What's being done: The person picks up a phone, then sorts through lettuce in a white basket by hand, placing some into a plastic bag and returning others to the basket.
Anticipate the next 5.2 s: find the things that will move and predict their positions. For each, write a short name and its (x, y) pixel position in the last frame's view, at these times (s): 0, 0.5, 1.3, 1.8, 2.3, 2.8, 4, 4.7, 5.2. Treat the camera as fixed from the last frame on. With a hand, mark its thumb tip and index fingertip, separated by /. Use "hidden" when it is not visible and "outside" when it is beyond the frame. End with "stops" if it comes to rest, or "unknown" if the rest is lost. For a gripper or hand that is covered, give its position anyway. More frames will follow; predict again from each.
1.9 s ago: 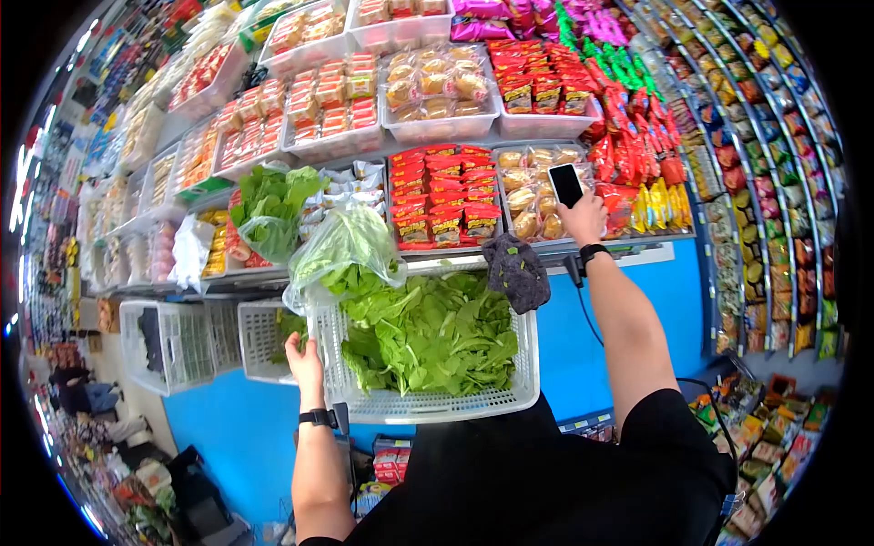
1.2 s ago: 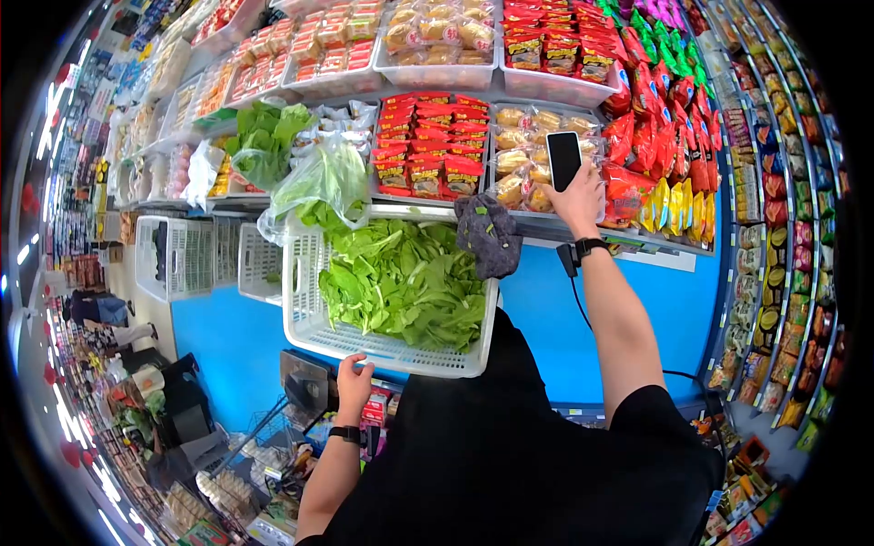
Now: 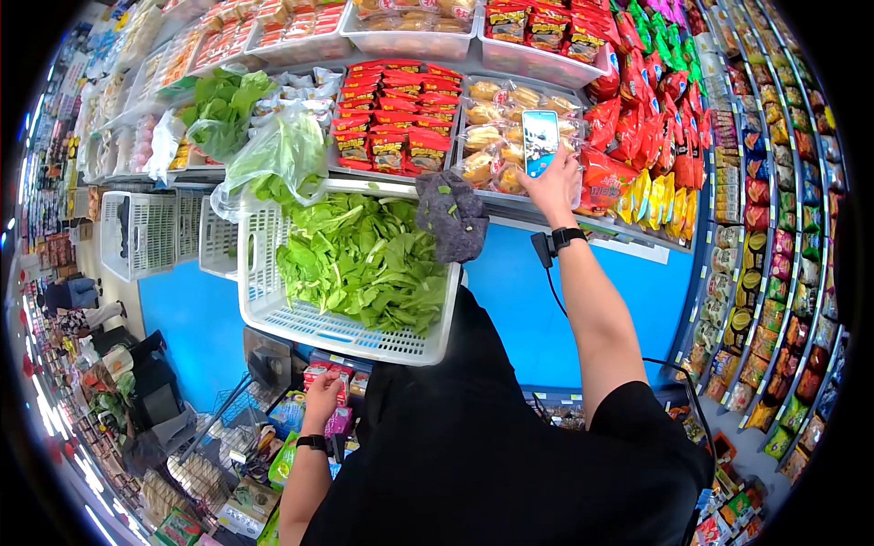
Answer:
single broad lettuce leaf: hidden hidden hidden (241, 273) (211, 269) (195, 282) (254, 254) stops
left hand: (338, 378)/(337, 374) (334, 373)/(332, 370) (238, 301)/(231, 297) (232, 287)/(234, 284) (236, 287)/(240, 285) stops
right hand: (525, 171)/(565, 140) (524, 162)/(566, 134) (295, 292)/(295, 279) (286, 294)/(290, 292) (268, 299)/(264, 286) (242, 288)/(247, 313) (280, 288)/(282, 287) (290, 293)/(291, 279) (284, 292)/(293, 278)

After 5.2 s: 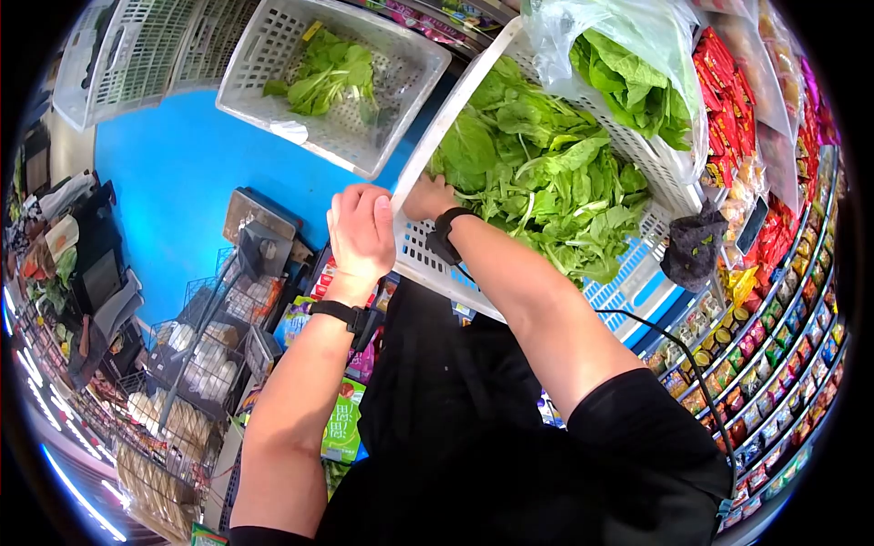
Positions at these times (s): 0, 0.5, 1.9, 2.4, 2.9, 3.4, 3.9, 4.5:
large bunch of lettuce leaves: hidden hidden (550, 259) (635, 256) (684, 333) (682, 353) (680, 379) (691, 404)
left hand: (385, 194)/(386, 195) (384, 194)/(386, 195) (384, 200)/(379, 192) (603, 375)/(606, 335) (653, 399)/(656, 373) (660, 400)/(666, 373) (663, 416)/(668, 393) (667, 432)/(690, 424)
right hand: (408, 195)/(418, 172) (409, 200)/(408, 174) (621, 277)/(639, 263) (663, 351)/(643, 329) (643, 403)/(652, 371) (678, 379)/(672, 372) (680, 400)/(673, 366) (683, 405)/(686, 385)

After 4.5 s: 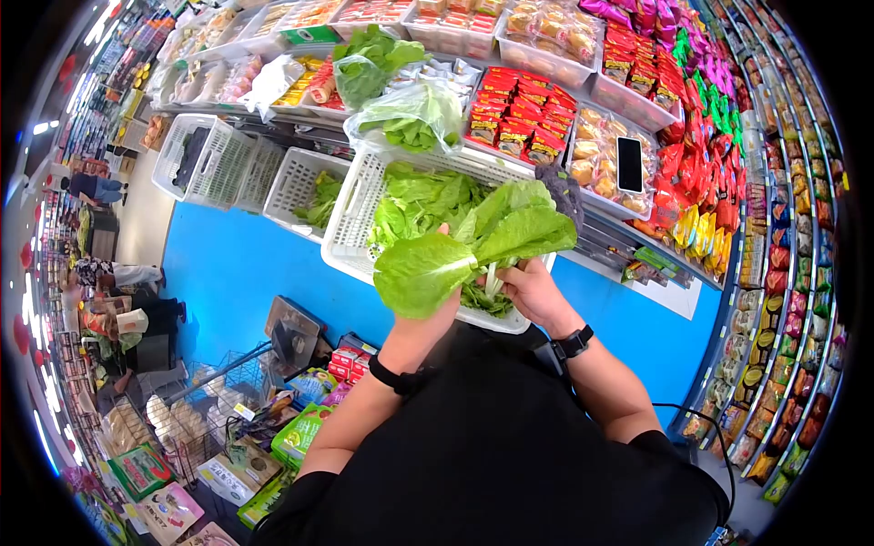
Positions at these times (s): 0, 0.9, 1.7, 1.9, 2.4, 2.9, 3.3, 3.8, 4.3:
large bunch of lettuce leaves: (478, 243) (510, 247) (486, 240) (489, 229) (499, 214) (444, 198) (430, 189) (392, 160) (330, 146)
pale yellow-green lettuce leaf: hidden hidden hidden hidden hidden hidden hidden (407, 181) (321, 185)
left hand: (459, 268)/(459, 241) (483, 288)/(459, 235) (436, 254)/(441, 249) (428, 248)/(433, 251) (487, 266)/(492, 259) (460, 245)/(462, 236) (429, 238)/(438, 229) (356, 205)/(356, 190) (287, 190)/(289, 183)
right hand: (499, 265)/(489, 246) (522, 269)/(498, 258) (486, 271)/(474, 250) (496, 273)/(491, 252) (491, 276)/(503, 269) (503, 265)/(505, 250) (482, 239)/(491, 231) (359, 205)/(365, 188) (310, 180)/(314, 181)

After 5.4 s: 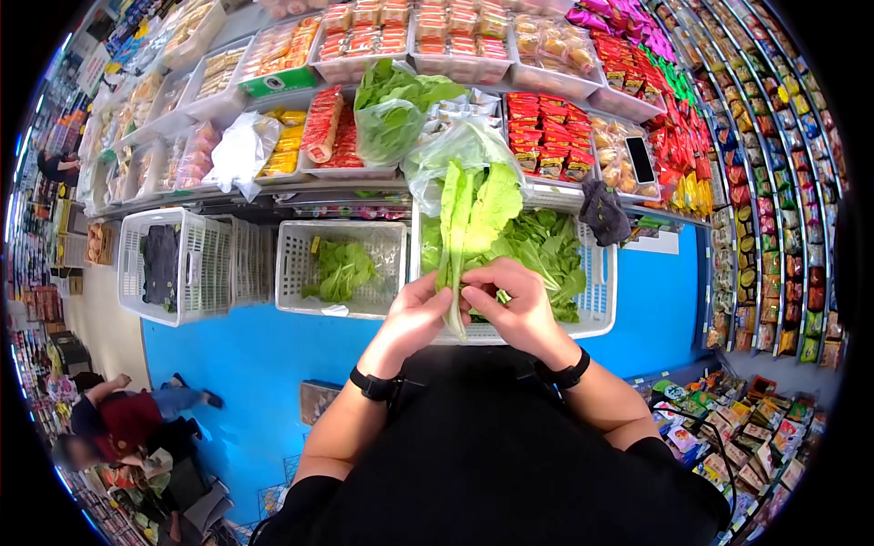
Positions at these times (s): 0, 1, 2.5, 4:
clear plastic bag of lettuce: (460, 154) (460, 154) (485, 148) (480, 158)
large bunch of lettuce leaves: (474, 225) (466, 235) (507, 194) (481, 157)
left hand: (450, 288)/(466, 272) (458, 288)/(471, 283) (447, 161)/(447, 151) (458, 166)/(433, 151)
right hand: (469, 293)/(466, 272) (509, 263)/(528, 212) (520, 214)/(504, 183) (467, 195)/(466, 156)

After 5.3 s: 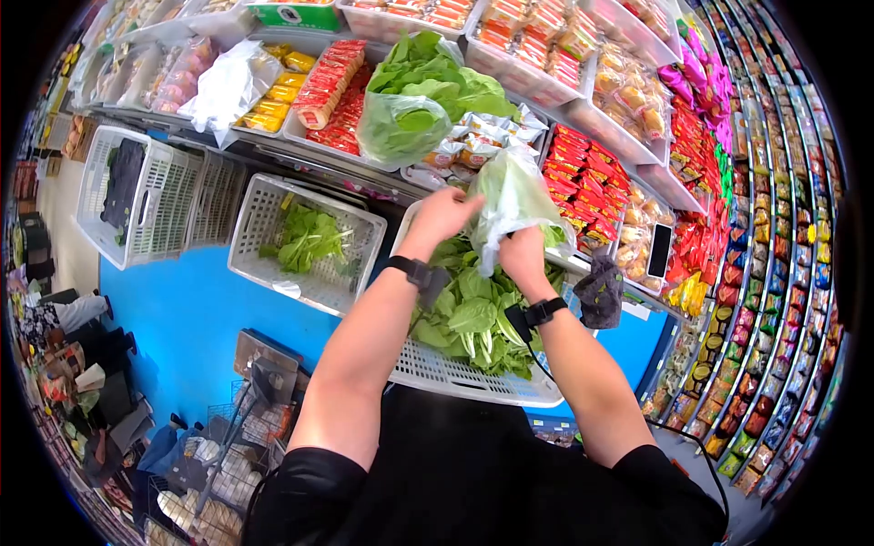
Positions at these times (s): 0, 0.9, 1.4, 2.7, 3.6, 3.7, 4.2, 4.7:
clear plastic bag of lettuce: (515, 202) (515, 207) (509, 207) (521, 207) (499, 205) (495, 202) stops
left hand: (478, 196)/(460, 195) (471, 212)/(463, 209) (465, 206)/(463, 205) (485, 227)/(491, 223) (455, 213)/(454, 211) (457, 220)/(439, 213) (454, 227)/(450, 222) (450, 206)/(451, 175)
right hand: (501, 228)/(502, 216) (503, 242)/(505, 221) (502, 240)/(512, 227) (501, 246)/(502, 231) (489, 232)/(495, 209) (494, 236)/(502, 209) (570, 230)/(578, 219) (572, 230)/(573, 224)

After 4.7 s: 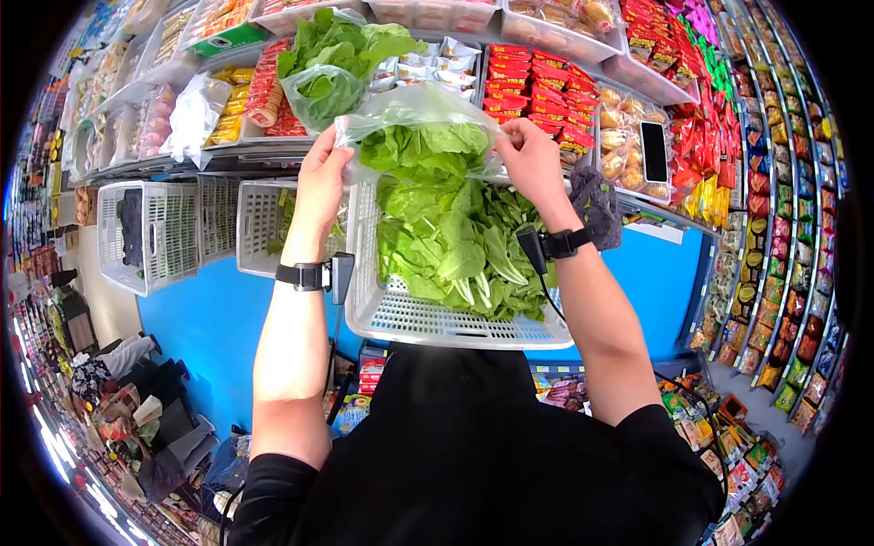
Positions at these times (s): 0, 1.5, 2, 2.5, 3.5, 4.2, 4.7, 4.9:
clear plastic bag of lettuce: (421, 136) (394, 154) stops
small bunch of lettuce leaves: hidden (451, 250) (437, 259) (420, 253) (397, 255) (378, 265) (356, 240) (424, 278)
left hand: (348, 147)/(349, 120) (400, 325)/(399, 318) (379, 330)/(379, 320) (414, 341)/(415, 319) (385, 352)/(394, 317) (377, 338)/(392, 317) (367, 328)/(367, 294) (391, 356)/(401, 321)
right hand: (501, 135)/(505, 130) (463, 282)/(468, 275) (456, 292)/(460, 293) (428, 337)/(421, 325) (384, 347)/(385, 332) (379, 365)/(385, 355) (425, 323)/(437, 313) (407, 330)/(432, 292)

